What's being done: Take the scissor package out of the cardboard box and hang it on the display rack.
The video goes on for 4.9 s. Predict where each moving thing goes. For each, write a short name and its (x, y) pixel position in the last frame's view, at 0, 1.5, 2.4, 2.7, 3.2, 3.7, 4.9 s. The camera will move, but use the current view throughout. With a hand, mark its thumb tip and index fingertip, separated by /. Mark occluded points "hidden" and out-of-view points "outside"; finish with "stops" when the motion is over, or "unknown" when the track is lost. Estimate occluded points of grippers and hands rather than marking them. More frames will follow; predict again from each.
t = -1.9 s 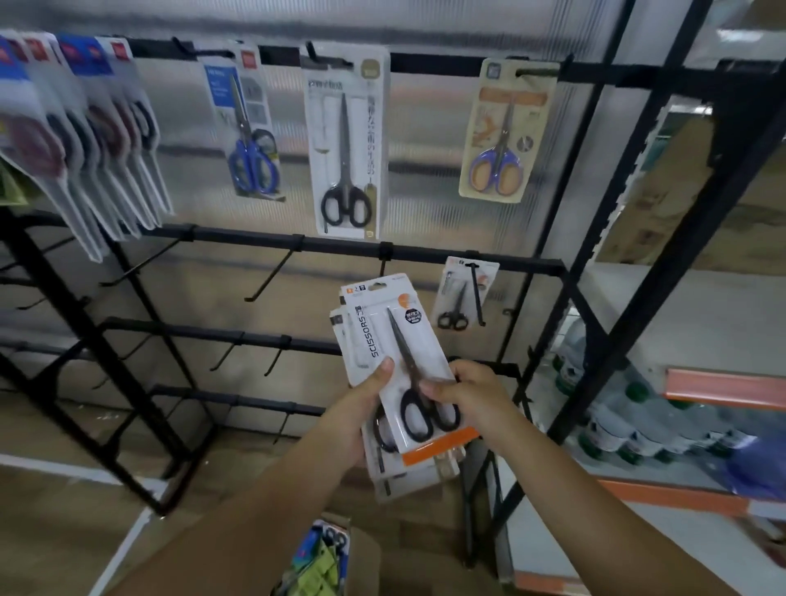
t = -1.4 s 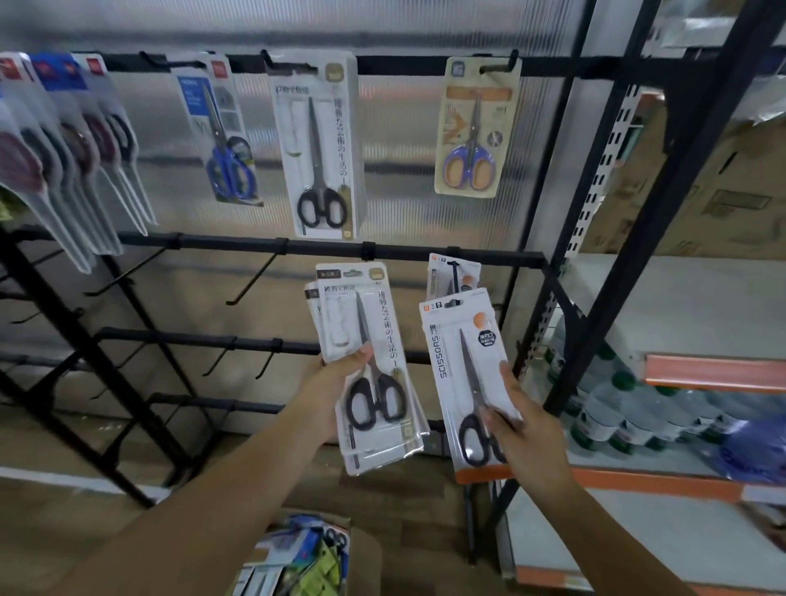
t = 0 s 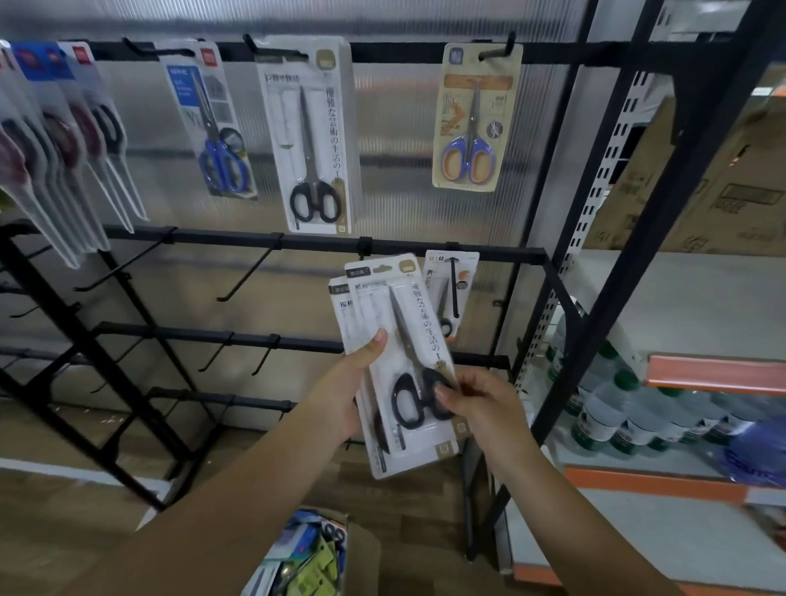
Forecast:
white package of black scissors: (405, 354) (191, 107) outside outside hidden hidden hidden
white package of black scissors: (357, 344) (193, 243) (238, 208) (278, 171) (288, 136) (317, 82) (317, 82)
white package of black scissors: hidden hidden (156, 226) (208, 241) (201, 238) (273, 167) (304, 143)
left hand: (393, 335)/(407, 344) (196, 236)/(207, 212) (197, 234)/(228, 222) (208, 251)/(230, 213) (190, 257)/(201, 219) (240, 187)/(220, 169) (218, 221)/(227, 210)
right hand: (431, 390)/(434, 383) (318, 216)/(320, 150) (265, 229)/(285, 222) (302, 194)/(322, 134) (254, 210)/(279, 139) (277, 215)/(301, 124) (325, 213)/(335, 173)

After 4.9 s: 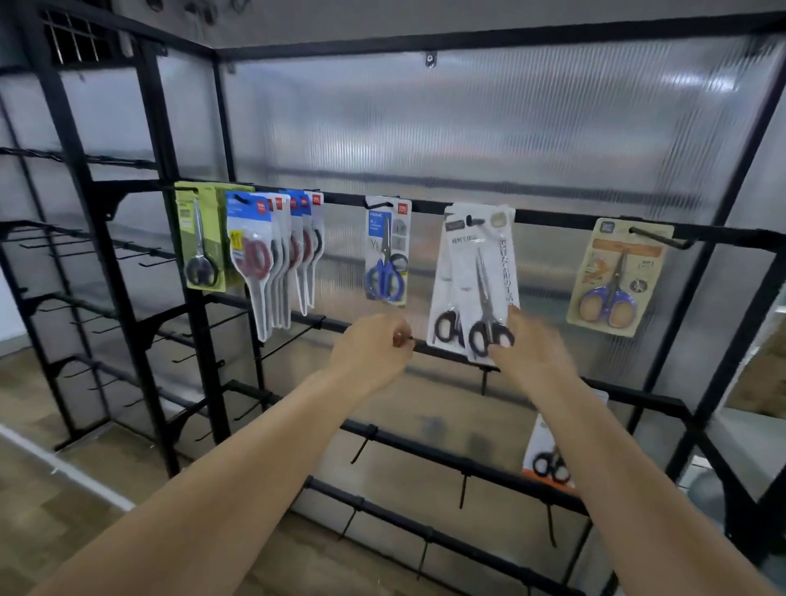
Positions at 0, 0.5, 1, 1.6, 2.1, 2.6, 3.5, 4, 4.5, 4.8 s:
white package of black scissors: (485, 285) (388, 249) stops
green scissors package: hidden hidden hidden outside outside outside (310, 457) (355, 378) (358, 350) (338, 342)
green scissors package: hidden hidden hidden hidden hidden hidden (329, 382) (354, 295) (354, 267) (308, 284)
left hand: (408, 334)/(410, 324) (320, 504)/(313, 521) outside outside outside outside (321, 426)/(310, 404) (342, 333)/(375, 349) (369, 347)/(384, 332) (345, 330)/(362, 325)
right hand: (494, 341)/(501, 308) (418, 531)/(425, 527) outside outside outside outside (340, 383)/(346, 370) (378, 287)/(402, 281) (400, 242)/(430, 244) (341, 354)/(361, 324)

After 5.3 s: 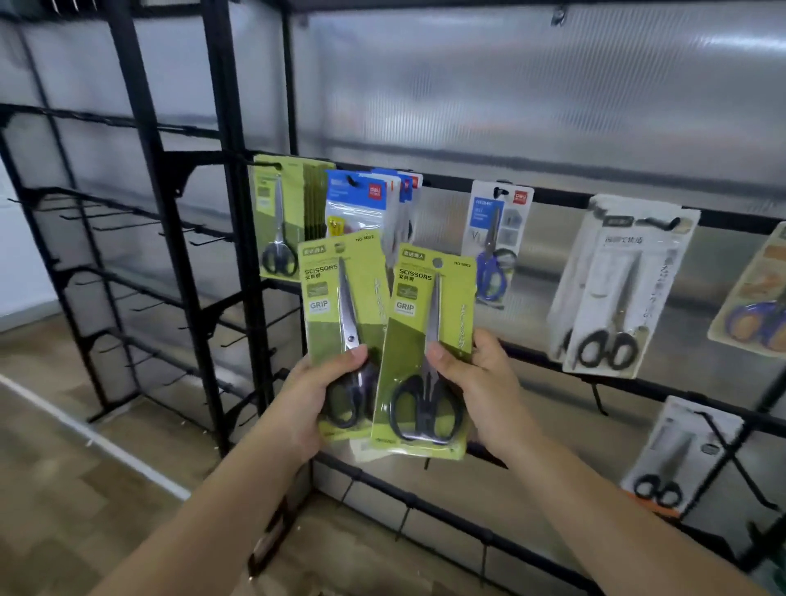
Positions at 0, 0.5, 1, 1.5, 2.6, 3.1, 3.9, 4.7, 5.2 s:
green scissors package: (426, 351) (233, 224) (222, 220) (237, 211) (236, 156) hidden hidden hidden hidden
green scissors package: (345, 332) (181, 257) (176, 244) (176, 247) (240, 235) (254, 227) (257, 203) stops
green scissors package: hidden hidden hidden hidden (140, 201) (115, 196) (169, 198) (227, 279) (234, 278)
beige package of blue scissors: hidden (240, 309) (235, 285) (237, 281) (213, 267) (194, 263) (231, 266) (256, 262) (309, 249)
pale green small black scissors package: hidden hidden hidden hidden (121, 204) (94, 198) (134, 193) hidden hidden
left hand: (367, 357)/(371, 354) (170, 268)/(188, 267) (159, 252)/(181, 253) (158, 251)/(185, 254) (156, 235)/(173, 243) (129, 231)/(150, 237) (144, 216)/(188, 233) (226, 248)/(258, 246) (233, 279)/(262, 258)
right hand: (424, 347)/(433, 329) (244, 229)/(255, 201) (232, 213)/(269, 164) (259, 212)/(277, 188) (235, 250)/(250, 207) (242, 241)/(266, 205) (222, 271)/(205, 228) (244, 273)/(271, 242) (324, 260)/(315, 236)

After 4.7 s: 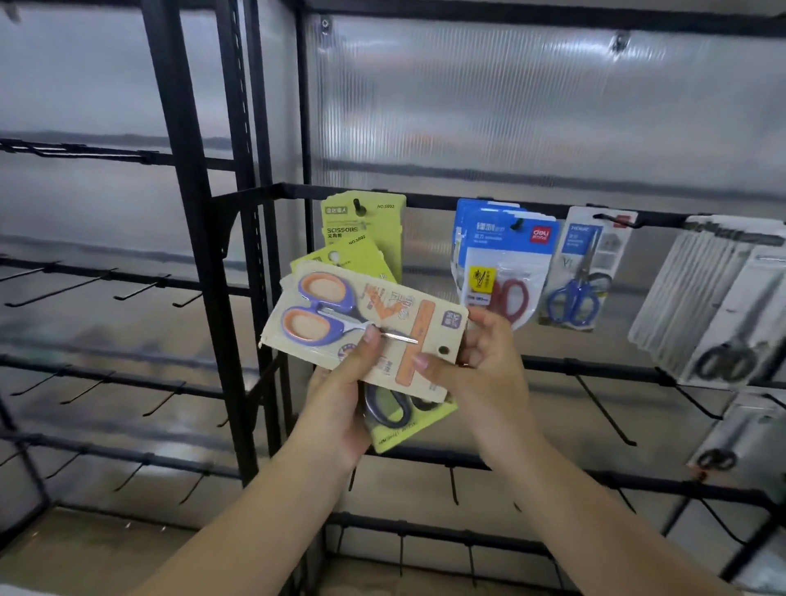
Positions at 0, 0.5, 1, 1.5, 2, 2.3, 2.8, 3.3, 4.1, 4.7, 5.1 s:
green scissors package: (375, 369) (383, 366) (404, 384) (519, 432) (753, 430) outside outside outside (612, 365) (382, 281) (375, 288)
beige package of blue scissors: (366, 332) (435, 305) (491, 370) (584, 405) outside outside outside outside stops
pale green small black scissors package: hidden hidden hidden hidden hidden hidden hidden hidden (531, 372) (258, 331) (249, 316)
left hand: (387, 331)/(387, 315) (407, 372)/(399, 330) (440, 427)/(425, 365) (566, 481)/(546, 427) outside/(773, 428) outside outside outside (583, 442)/(594, 388) (266, 406)/(261, 352) (250, 381)/(244, 327)
right hand: (411, 359)/(444, 313) (508, 324)/(513, 301) (568, 324)/(578, 288) (617, 435)/(694, 359) outside outside outside outside (653, 435)/(668, 413) (399, 316)/(411, 310) (384, 314)/(407, 265)

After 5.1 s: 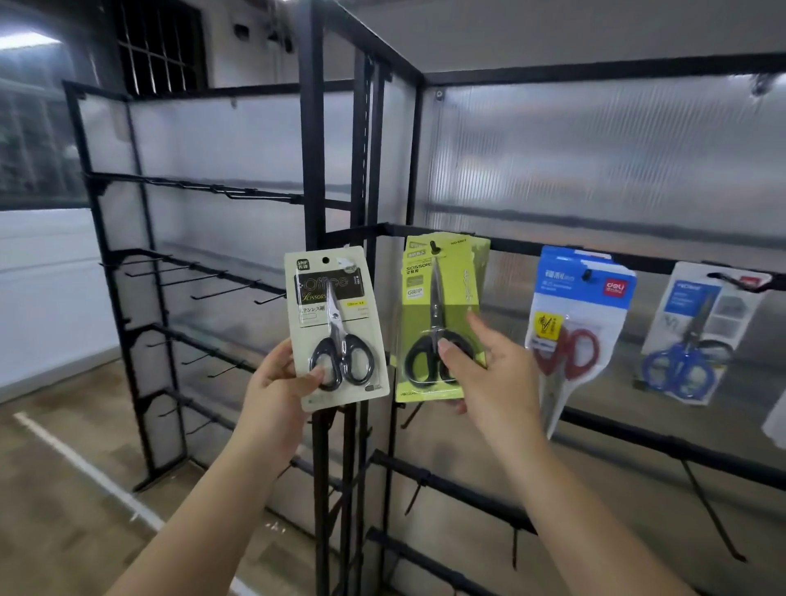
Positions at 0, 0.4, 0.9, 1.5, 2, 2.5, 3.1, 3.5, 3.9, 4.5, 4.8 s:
pale green small black scissors package: (335, 328) (369, 326) (633, 400) outside outside outside outside outside stops
left hand: (324, 378)/(326, 334) (349, 381)/(356, 336) (637, 468)/(641, 418) outside outside outside outside unknown
right hand: (437, 342)/(468, 302) (445, 385)/(458, 351) (681, 459)/(709, 377) outside outside outside outside outside outside outside outside

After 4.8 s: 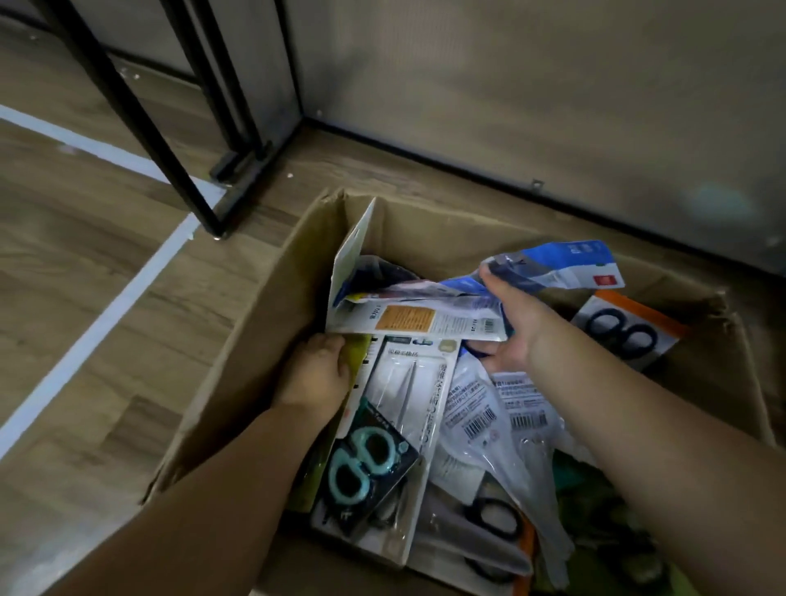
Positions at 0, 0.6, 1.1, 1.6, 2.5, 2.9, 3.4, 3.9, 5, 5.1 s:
blue-topped red scissors pouch: (424, 295) (499, 312) hidden hidden hidden hidden hidden hidden hidden hidden
bunch of blue, teal and white packages: (418, 321) (589, 294) hidden hidden hidden hidden hidden hidden hidden hidden
left hand: (339, 353)/(340, 338) (336, 385)/(331, 392) unknown
right hand: (466, 275)/(455, 308) (557, 320)/(598, 300) unknown

